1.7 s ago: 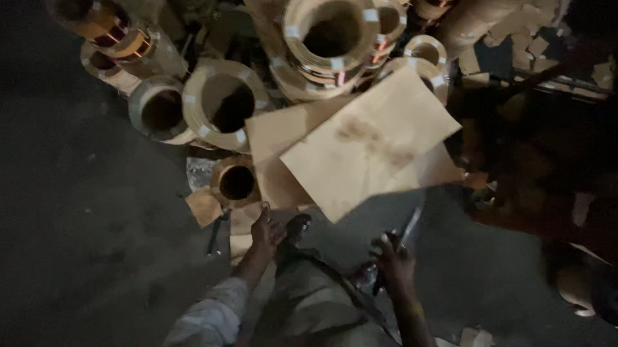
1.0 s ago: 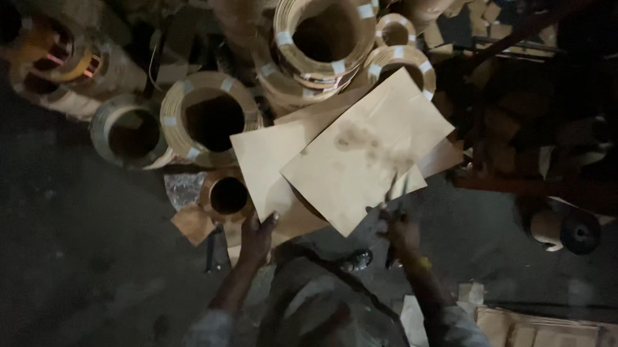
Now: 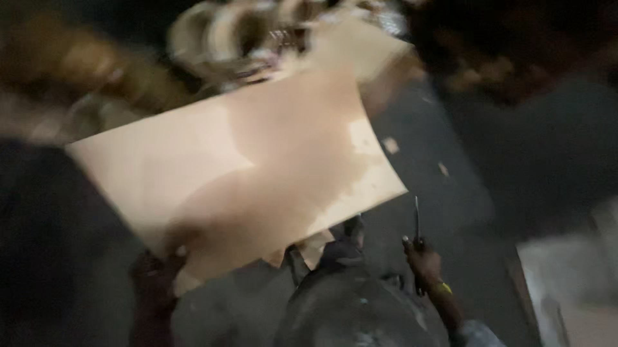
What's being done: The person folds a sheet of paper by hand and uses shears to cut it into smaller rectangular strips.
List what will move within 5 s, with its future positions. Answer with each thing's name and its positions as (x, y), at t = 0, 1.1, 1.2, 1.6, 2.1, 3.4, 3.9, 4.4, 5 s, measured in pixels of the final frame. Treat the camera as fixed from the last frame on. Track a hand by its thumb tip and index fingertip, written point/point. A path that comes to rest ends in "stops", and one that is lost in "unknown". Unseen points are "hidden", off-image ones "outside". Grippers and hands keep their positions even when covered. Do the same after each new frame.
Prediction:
stained brown paper sheet: (246, 173) (436, 259) (434, 256) (412, 259) (411, 268) (409, 285) (411, 288) (410, 291) (405, 290)
black-handled metal shears: (418, 243) outside outside outside (304, 330) stops
left hand: (183, 253)/(176, 249) (406, 183)/(408, 183) (411, 189)/(412, 189) (410, 198)/(403, 197) (424, 212)/(419, 209) (389, 260)/(410, 273) (388, 263)/(409, 279) (389, 263)/(412, 277) (385, 260)/(407, 274)
right hand: (404, 236)/(410, 245) outside outside outside (356, 283)/(373, 281) (369, 271)/(388, 283) (369, 272)/(387, 290) (367, 272)/(388, 287) (362, 266)/(384, 279)

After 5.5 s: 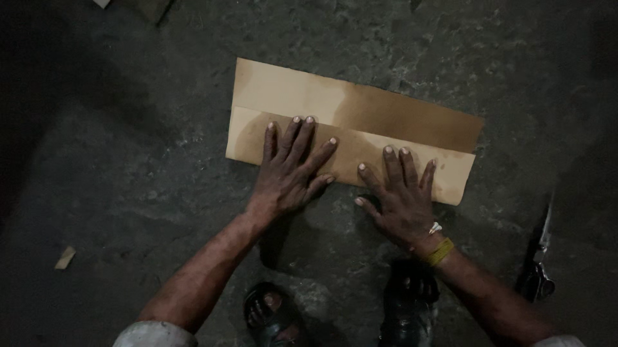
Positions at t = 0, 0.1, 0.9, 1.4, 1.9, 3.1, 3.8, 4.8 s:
stained brown paper sheet: (352, 133) (353, 134) (355, 141) (341, 144) (304, 153) (464, 106) (386, 202) (376, 213)
left hand: (333, 182)/(334, 142) (333, 182)/(334, 143) (339, 186)/(339, 149) (325, 190)/(318, 151) (272, 191)/(263, 160) (457, 65)/(455, 32) (369, 209)/(368, 192) (356, 242)/(361, 219)
right hand: (357, 203)/(361, 168) (358, 204)/(362, 169) (363, 211)/(368, 174) (368, 219)/(374, 177) (376, 227)/(390, 186) unknown

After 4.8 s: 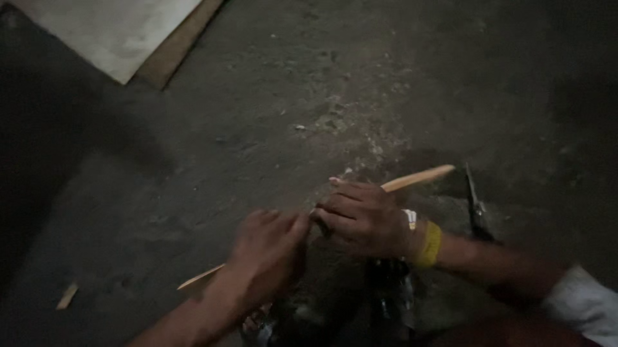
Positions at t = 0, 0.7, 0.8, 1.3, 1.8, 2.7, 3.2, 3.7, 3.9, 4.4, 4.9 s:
stained brown paper sheet: (317, 217) (261, 168) (283, 147) (268, 116) (252, 130) (268, 138) (264, 156) (252, 169) (257, 173) (257, 181) (255, 182)
black-handled metal shears: (477, 210) (477, 210) (477, 210) (513, 222) (503, 219) (480, 230) (483, 227) (415, 281) (402, 285) (362, 268) (358, 272)
left hand: (302, 254)/(305, 229) (240, 214)/(253, 189) (246, 197)/(259, 175) (241, 150)/(218, 139) (275, 189)/(241, 157) (273, 187)/(220, 162) (267, 195)/(262, 195) (267, 216)/(267, 208) (266, 217)/(269, 212) (269, 224)/(272, 219) (269, 227)/(273, 222)
right hand: (331, 232)/(318, 211) (532, 210)/(535, 199) (526, 221)/(527, 216) (496, 244)/(512, 235) (483, 249)/(523, 234) (461, 264)/(484, 245) (460, 256)/(487, 223) (418, 308)/(414, 273) (398, 306)/(386, 273) (364, 302)/(355, 264) (358, 309)/(357, 265)

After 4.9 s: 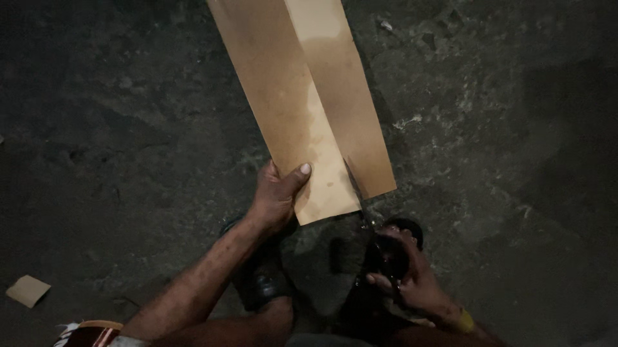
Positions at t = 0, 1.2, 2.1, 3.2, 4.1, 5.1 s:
stained brown paper sheet: (304, 96) (302, 101) (316, 104) (306, 113) (305, 119) (302, 148)
black-handled metal shears: (370, 224) (366, 205) (361, 193) (355, 187) (344, 170) (335, 173)
left hand: (307, 165)/(309, 154) (320, 185)/(322, 178) (324, 198)/(329, 191) (309, 152)/(309, 153) (308, 160)/(309, 157) (284, 144)/(288, 151)
right hand: (370, 276)/(383, 231) (363, 258)/(369, 213) (352, 236)/(361, 198) (355, 235)/(356, 192) (341, 222)/(344, 178) (334, 225)/(341, 181)

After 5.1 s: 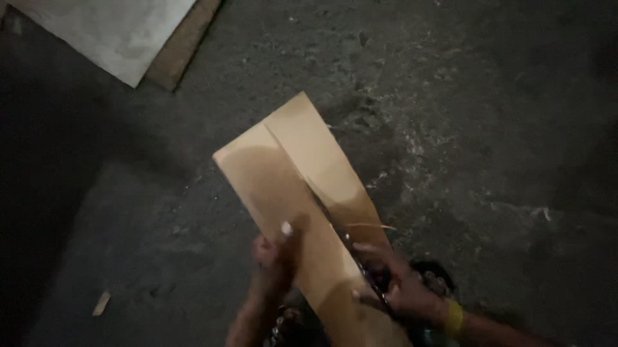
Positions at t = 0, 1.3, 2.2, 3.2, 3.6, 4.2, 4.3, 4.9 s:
stained brown paper sheet: (311, 227) (313, 248) (322, 279) (267, 252) (307, 299) (234, 276) (257, 255) (238, 239)
black-handled metal shears: (347, 240) (332, 222) (334, 210) (389, 180) (396, 172) (377, 174) (376, 167) (396, 244)
left hand: (293, 227)/(302, 232) (300, 237)/(304, 237) (315, 251)/(316, 259) (316, 262)/(314, 249) (313, 274)/(322, 262) (312, 245)/(323, 256) (314, 243)/(327, 250) (303, 225)/(318, 222)
right hand: (357, 290)/(355, 246) (337, 279)/(337, 222) (339, 263)/(342, 215) (380, 220)/(390, 169) (380, 224)/(394, 171) (371, 219)/(384, 176) (369, 214)/(385, 178) (378, 259)/(388, 235)

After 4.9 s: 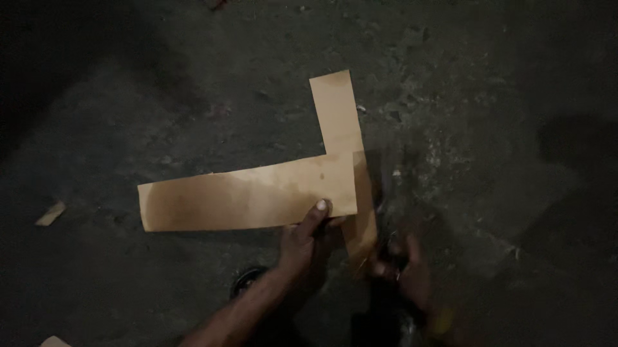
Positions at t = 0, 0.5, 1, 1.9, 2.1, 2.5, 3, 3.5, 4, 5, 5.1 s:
stained brown paper sheet: (249, 198) (259, 234) (258, 210) (248, 219) (244, 219) (246, 229) (256, 230) (258, 232) (255, 242) (246, 227) (243, 230)
black-handled metal shears: (388, 249) (435, 238) (380, 252) (365, 241) (362, 243) (361, 248) (371, 235) (375, 228) (389, 210) (351, 248) (349, 246)
left hand: (323, 203)/(332, 206) (288, 213)/(299, 206) (308, 219)/(314, 212) (321, 213)/(331, 211) (318, 217)/(327, 211) (320, 218)/(328, 215) (333, 230)/(342, 227) (338, 233)/(346, 231) (333, 242)/(343, 239) (296, 219)/(305, 215) (297, 219)/(304, 216)
right hand: (369, 258)/(381, 239) (387, 285)/(395, 238) (360, 307)/(367, 251) (358, 299)/(371, 250) (355, 297)/(368, 250) (359, 299)/(368, 253) (360, 287)/(371, 244) (362, 279)/(375, 236) (368, 255)/(384, 226) (350, 308)/(359, 251) (349, 304)/(358, 253)

